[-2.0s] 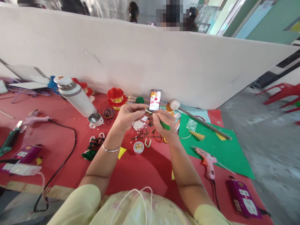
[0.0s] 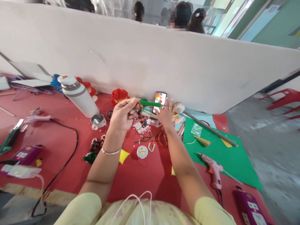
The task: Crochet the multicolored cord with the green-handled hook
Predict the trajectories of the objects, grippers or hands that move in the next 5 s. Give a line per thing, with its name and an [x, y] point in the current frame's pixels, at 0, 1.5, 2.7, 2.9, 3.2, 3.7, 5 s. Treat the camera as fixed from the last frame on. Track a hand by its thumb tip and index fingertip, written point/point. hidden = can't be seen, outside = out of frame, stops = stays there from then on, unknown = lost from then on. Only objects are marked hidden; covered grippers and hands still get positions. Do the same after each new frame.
green-handled crochet hook: [150, 104] [171, 130] [180, 130] [179, 130] [179, 131] [176, 133] [184, 135]
multicolored crocheted cord: [140, 115] [157, 129] [160, 131] [160, 131] [160, 131] [159, 128] [150, 137]
left hand: [139, 100]/[137, 102] [164, 120]/[160, 123] [161, 123]/[155, 96] [164, 125]/[154, 95] [163, 121]/[151, 95] [164, 120]/[148, 95] [155, 123]/[160, 103]
right hand: [155, 109]/[159, 104] [162, 130]/[163, 132] [171, 120]/[166, 129] [168, 121]/[164, 130] [171, 122]/[165, 127] [169, 122]/[164, 125] [168, 130]/[164, 128]

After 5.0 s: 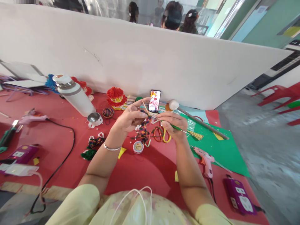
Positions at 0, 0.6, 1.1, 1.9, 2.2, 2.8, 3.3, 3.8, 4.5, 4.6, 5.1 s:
green-handled crochet hook: [173, 126] [171, 123] [171, 126] [169, 124] [171, 123] [175, 124] [172, 122] [166, 125] [171, 120] [171, 120] [175, 121]
multicolored crocheted cord: [143, 129] [150, 129] [155, 127] [151, 127] [152, 129] [145, 127] [150, 128] [155, 127] [153, 127] [150, 128] [144, 128]
left hand: [147, 116]/[152, 99] [154, 117]/[153, 97] [158, 114]/[154, 98] [158, 114]/[147, 92] [155, 114]/[154, 98] [151, 115]/[153, 102] [156, 115]/[152, 97] [159, 114]/[153, 99] [154, 116]/[154, 105] [153, 117]/[155, 107] [153, 115]/[151, 112]
right hand: [160, 122]/[156, 120] [161, 117]/[155, 122] [165, 121]/[159, 118] [166, 121]/[158, 118] [165, 125]/[159, 117] [164, 123]/[162, 118] [163, 113]/[156, 118] [157, 121]/[159, 111] [167, 118]/[160, 115] [168, 119]/[159, 116] [163, 117]/[158, 118]

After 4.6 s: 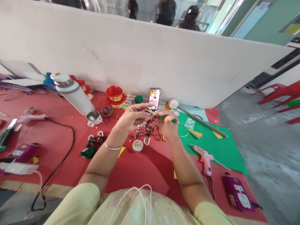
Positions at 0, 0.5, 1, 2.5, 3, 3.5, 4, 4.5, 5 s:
green-handled crochet hook: [170, 119] [174, 119] [161, 128] [171, 124] [174, 124] [169, 122] [171, 120] [169, 126] [172, 125]
left hand: [152, 116]/[154, 106] [152, 114]/[151, 111] [150, 113]/[149, 108] [152, 113]/[153, 107] [148, 114]/[149, 110] [156, 115]/[157, 112] [157, 116]/[149, 91] [158, 114]/[146, 92] [159, 114]/[149, 94]
right hand: [167, 117]/[158, 115] [162, 115]/[157, 116] [150, 125]/[151, 117] [160, 126]/[156, 116] [163, 122]/[157, 120] [164, 118]/[158, 113] [165, 118]/[157, 114] [161, 123]/[157, 114] [162, 120]/[157, 115]

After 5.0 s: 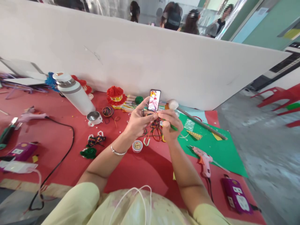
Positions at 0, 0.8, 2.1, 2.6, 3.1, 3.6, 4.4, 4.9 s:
green-handled crochet hook: [172, 126] [174, 122] [171, 124] [167, 126] [176, 119] [175, 121] [183, 124] [178, 133]
multicolored crocheted cord: [154, 126] [149, 129] [154, 126] [154, 128] [148, 131] [145, 130] [147, 125] [153, 135]
left hand: [159, 115]/[149, 95] [157, 117]/[156, 98] [159, 117]/[154, 98] [160, 117]/[155, 98] [154, 122]/[157, 108] [151, 116]/[153, 105] [152, 124]/[156, 113] [160, 120]/[158, 105]
right hand: [162, 121]/[158, 116] [167, 125]/[160, 117] [165, 120]/[160, 113] [159, 121]/[158, 113] [173, 116]/[162, 120] [162, 118]/[157, 120] [170, 122]/[160, 126] [164, 129]/[159, 121]

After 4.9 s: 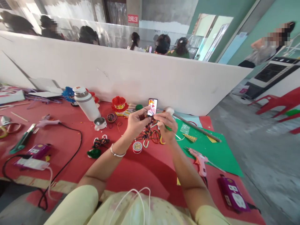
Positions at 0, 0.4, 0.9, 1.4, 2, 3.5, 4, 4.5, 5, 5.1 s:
green-handled crochet hook: [167, 127] [171, 124] [176, 126] [176, 129] [175, 125] [174, 127] [175, 122] [177, 122] [171, 130] [171, 130]
multicolored crocheted cord: [149, 130] [150, 134] [155, 133] [150, 133] [150, 132] [152, 133] [155, 134] [155, 132] [153, 129] [153, 128]
left hand: [154, 119]/[152, 108] [151, 120]/[153, 113] [153, 121]/[156, 114] [156, 121]/[156, 113] [157, 124]/[157, 117] [161, 125]/[161, 116] [160, 123]/[160, 119] [158, 126]/[160, 126] [153, 122]/[155, 122] [155, 121]/[155, 120]
right hand: [156, 124]/[153, 119] [165, 126]/[157, 119] [169, 127]/[161, 121] [166, 131]/[161, 123] [171, 125]/[161, 124] [171, 125]/[162, 123] [175, 121]/[163, 121] [173, 119]/[165, 124] [157, 128]/[156, 125] [153, 130]/[153, 126]

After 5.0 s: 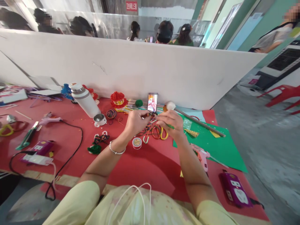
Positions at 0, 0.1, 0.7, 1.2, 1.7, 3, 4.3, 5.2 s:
multicolored crocheted cord: [151, 125] [151, 124] [151, 129] [153, 131] [154, 131] [145, 128] [154, 122] [142, 128]
left hand: [151, 117]/[153, 117] [153, 116]/[153, 116] [151, 124]/[153, 124] [151, 125]/[157, 117] [152, 127]/[156, 112] [154, 123]/[155, 108] [158, 111]/[151, 98] [150, 116]/[152, 107]
right hand: [156, 123]/[154, 121] [151, 126]/[151, 122] [157, 122]/[154, 125] [159, 121]/[156, 128] [158, 121]/[155, 127] [157, 126]/[153, 121] [161, 117]/[160, 113] [160, 122]/[159, 119]

